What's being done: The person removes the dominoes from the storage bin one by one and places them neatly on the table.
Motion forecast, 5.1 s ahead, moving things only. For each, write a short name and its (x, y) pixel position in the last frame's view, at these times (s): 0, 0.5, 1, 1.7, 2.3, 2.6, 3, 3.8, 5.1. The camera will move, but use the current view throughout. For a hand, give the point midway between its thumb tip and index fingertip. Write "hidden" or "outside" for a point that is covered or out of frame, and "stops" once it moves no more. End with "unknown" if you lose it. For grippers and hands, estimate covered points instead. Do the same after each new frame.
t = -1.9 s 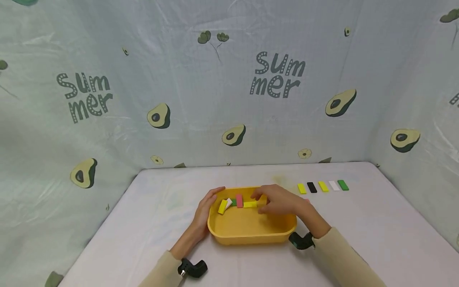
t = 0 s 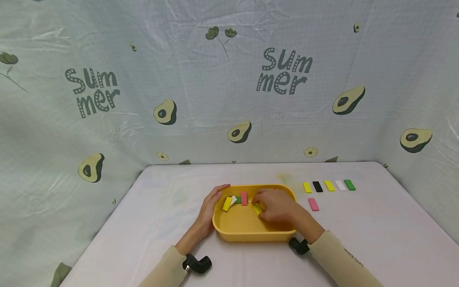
yellow domino: (257, 209) (257, 209) (257, 210) (255, 208) (256, 201) (259, 196) (268, 189) (282, 179) (322, 183)
right hand: (253, 211) (251, 212) (252, 213) (251, 210) (251, 205) (255, 200) (263, 193) (278, 182) (316, 186)

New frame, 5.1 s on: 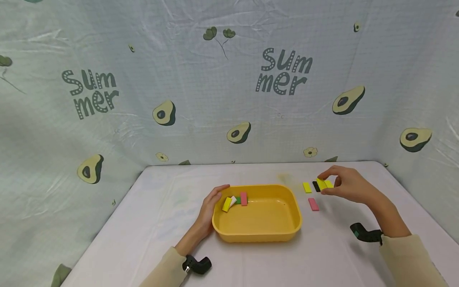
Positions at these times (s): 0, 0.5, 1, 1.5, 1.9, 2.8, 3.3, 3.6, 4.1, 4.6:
yellow domino: (321, 184) (326, 194) (326, 201) stops
right hand: (316, 186) (321, 196) (320, 202) (320, 204) (320, 203) (322, 200) (322, 195) (318, 190) (312, 185) (308, 183)

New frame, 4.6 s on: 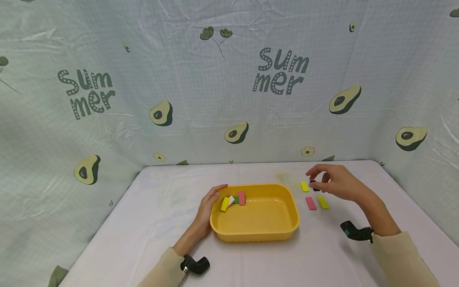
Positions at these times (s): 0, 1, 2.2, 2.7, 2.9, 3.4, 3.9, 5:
pink domino: (242, 198) (242, 198) (243, 205) (244, 213) (244, 214) (247, 214) stops
right hand: (305, 182) (261, 188) (239, 205) (241, 213) (242, 216) stops

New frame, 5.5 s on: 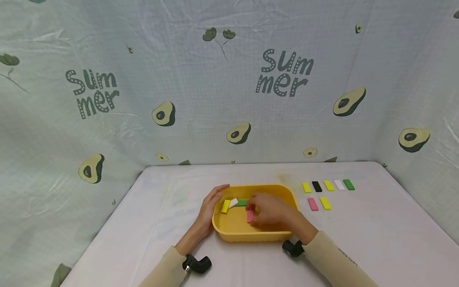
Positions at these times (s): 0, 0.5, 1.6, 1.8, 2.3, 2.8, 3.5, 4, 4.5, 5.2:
pink domino: (250, 216) (250, 214) (268, 194) (272, 191) (294, 188) (320, 189) (339, 198) (339, 205) stops
right hand: (246, 217) (246, 216) (265, 196) (268, 194) (290, 191) (314, 191) (333, 198) (333, 204) stops

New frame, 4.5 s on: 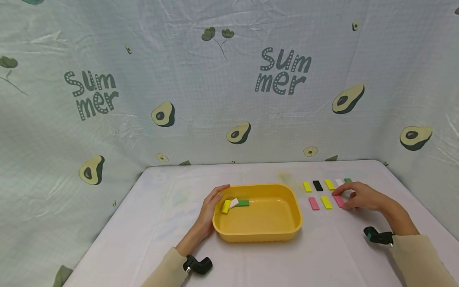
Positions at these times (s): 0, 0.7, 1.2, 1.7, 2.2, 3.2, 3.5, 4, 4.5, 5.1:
yellow domino: (226, 206) (226, 206) (226, 206) (226, 206) (226, 206) (226, 206) (226, 206) (226, 209) (228, 214) (234, 216)
right hand: (333, 201) (334, 199) (332, 192) (324, 185) (308, 184) (244, 196) (228, 205) (226, 212) (227, 214) (230, 219)

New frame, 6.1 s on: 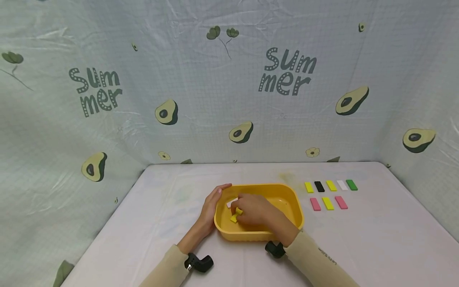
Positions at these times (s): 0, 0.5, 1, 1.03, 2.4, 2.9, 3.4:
yellow domino: (236, 216) (238, 215) (239, 214) (240, 215) (248, 196) (259, 189) (279, 187)
right hand: (233, 216) (232, 218) (235, 218) (235, 217) (243, 198) (255, 191) (274, 189)

